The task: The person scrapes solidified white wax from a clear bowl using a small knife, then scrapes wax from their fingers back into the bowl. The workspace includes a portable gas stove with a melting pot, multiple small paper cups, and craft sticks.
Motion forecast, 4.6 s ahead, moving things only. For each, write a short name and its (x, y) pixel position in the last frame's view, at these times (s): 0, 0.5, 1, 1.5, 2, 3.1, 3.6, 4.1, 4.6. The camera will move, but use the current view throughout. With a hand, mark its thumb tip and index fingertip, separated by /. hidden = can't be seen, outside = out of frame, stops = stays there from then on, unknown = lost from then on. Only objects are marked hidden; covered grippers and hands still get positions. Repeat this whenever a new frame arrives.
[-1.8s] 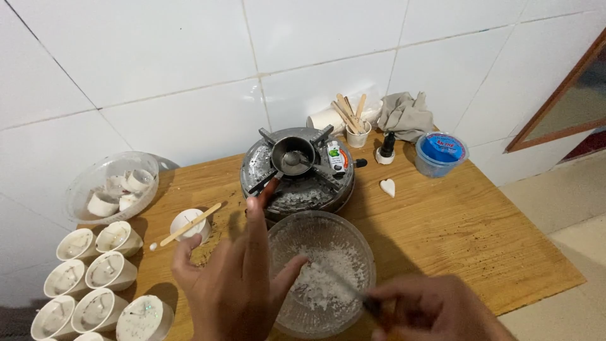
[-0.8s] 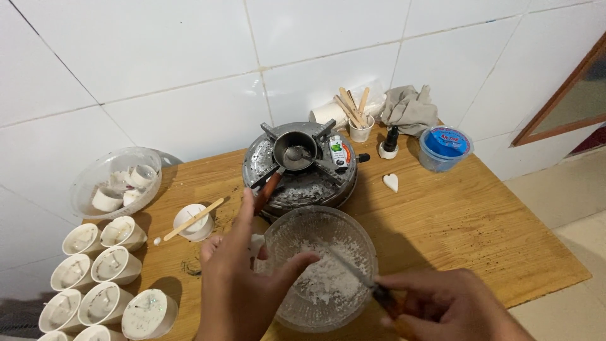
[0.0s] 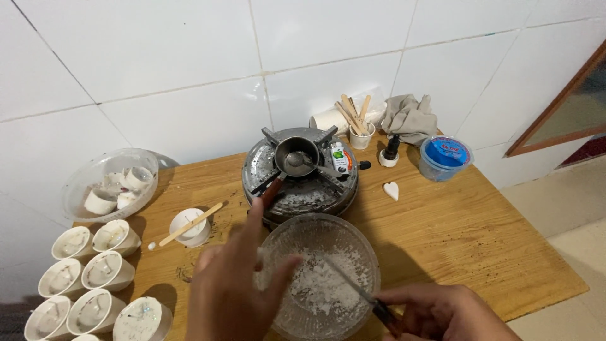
orange-handled scissors: (377, 306) (389, 296) (377, 292) (364, 294) (345, 313) (360, 314) (364, 299) (344, 304) (359, 294)
clear bowl of wax shavings: (319, 277) (319, 277) (315, 283) (302, 282) (288, 293) (282, 295) stops
left hand: (301, 257)/(260, 194) (243, 265)/(237, 240) (279, 304)/(270, 280) (266, 290)/(259, 243) (250, 302)/(256, 253) (245, 309)/(251, 254) (246, 314)/(255, 258) stops
right hand: outside/(368, 300) (416, 325)/(391, 275) (394, 315)/(376, 281) (376, 318)/(358, 287) (369, 340)/(350, 320) (386, 333)/(358, 301) (390, 316)/(365, 291) (367, 314)/(338, 291) (378, 307)/(357, 281)

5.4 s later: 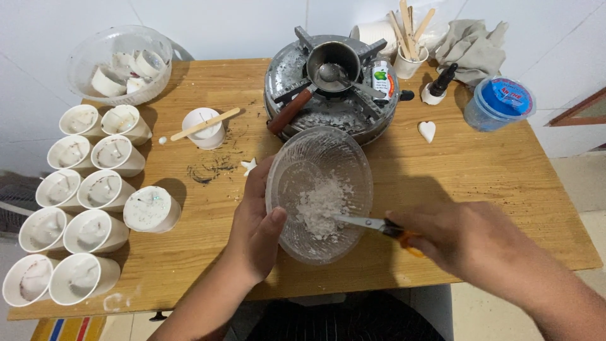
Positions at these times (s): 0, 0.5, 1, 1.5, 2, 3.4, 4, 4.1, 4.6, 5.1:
orange-handled scissors: (388, 227) (394, 222) (388, 228) (387, 218) (391, 221) (390, 225) (391, 225) (394, 221) (382, 222) (375, 222)
left hand: (279, 208)/(284, 159) (275, 207)/(284, 156) (276, 206)/(283, 156) (279, 209)/(286, 159) (278, 212)/(286, 160) (291, 214)/(285, 154) stops
right hand: (410, 246)/(390, 215) (419, 249)/(405, 209) (409, 244)/(388, 215) (411, 244)/(395, 212) (403, 234)/(400, 227) (407, 244)/(399, 230) (417, 243)/(411, 235) (425, 237)/(418, 230) (413, 226)/(395, 223) (411, 224)/(393, 222)

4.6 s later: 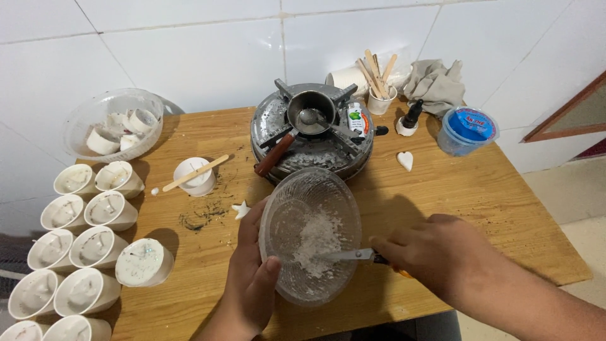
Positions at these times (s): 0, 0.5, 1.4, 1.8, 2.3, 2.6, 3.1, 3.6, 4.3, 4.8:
orange-handled scissors: (373, 255) (367, 255) (379, 260) (395, 262) (391, 239) (380, 243) (374, 244) (383, 257) (395, 254) (386, 248)
right hand: (403, 256)/(386, 254) (402, 254)/(383, 253) (400, 282)/(382, 251) (418, 270)/(400, 259) (417, 256)/(408, 241) (405, 266)/(387, 236) (397, 245)/(389, 245) (405, 259)/(400, 259) (420, 273)/(399, 246) (407, 265)/(394, 248)

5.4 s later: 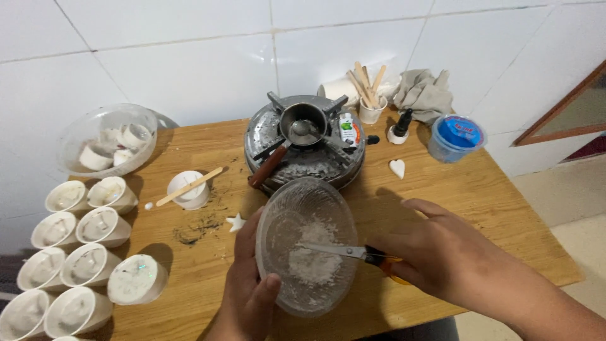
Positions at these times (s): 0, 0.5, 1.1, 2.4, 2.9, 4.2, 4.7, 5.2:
orange-handled scissors: (368, 254) (370, 234) (377, 268) (373, 264) (379, 266) (386, 260) (377, 262) (378, 259)
right hand: (387, 265)/(381, 259) (388, 251)/(379, 236) (401, 291)/(398, 276) (399, 289)/(373, 255) (401, 281)/(385, 268) (401, 270)/(404, 276) (385, 265)/(401, 272) (400, 272)/(392, 262)

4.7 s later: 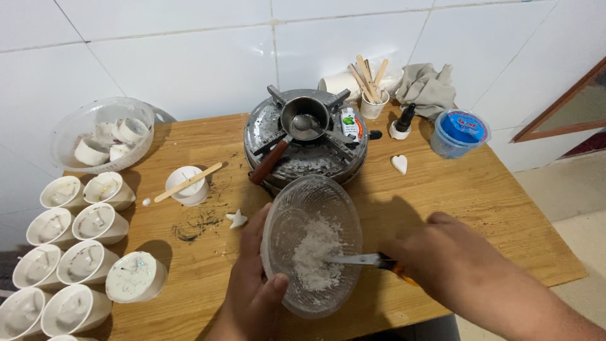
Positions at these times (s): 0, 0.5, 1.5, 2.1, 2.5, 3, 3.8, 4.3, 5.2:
right hand: (390, 264)/(406, 271) (405, 271)/(397, 261) (405, 281)/(385, 252) (417, 265)/(402, 264) (399, 271)/(390, 254) (398, 290)/(377, 264) (403, 288)/(382, 243) (411, 260)/(413, 266) (395, 269)/(366, 247)

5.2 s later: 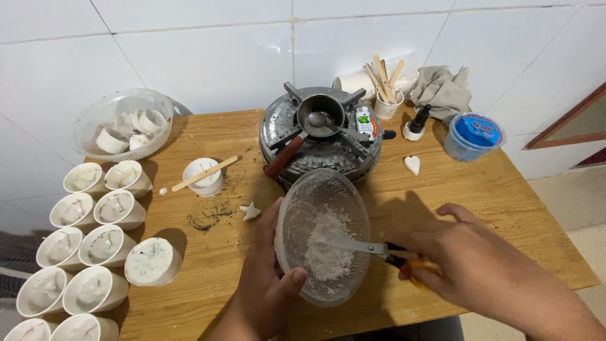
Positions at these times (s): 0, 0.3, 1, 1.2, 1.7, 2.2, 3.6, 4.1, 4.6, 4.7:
orange-handled scissors: (388, 251) (395, 262) (391, 252) (393, 259) (399, 261) (396, 257) (397, 240) (391, 232) (402, 235) (404, 252)
right hand: (408, 269)/(379, 246) (422, 276)/(396, 262) (409, 283)/(396, 244) (407, 263)/(412, 276) (426, 278)/(424, 271) (421, 280)/(417, 267) (415, 244)/(422, 251) (406, 245)/(411, 240) (418, 249)/(444, 255) (425, 266)/(429, 271)

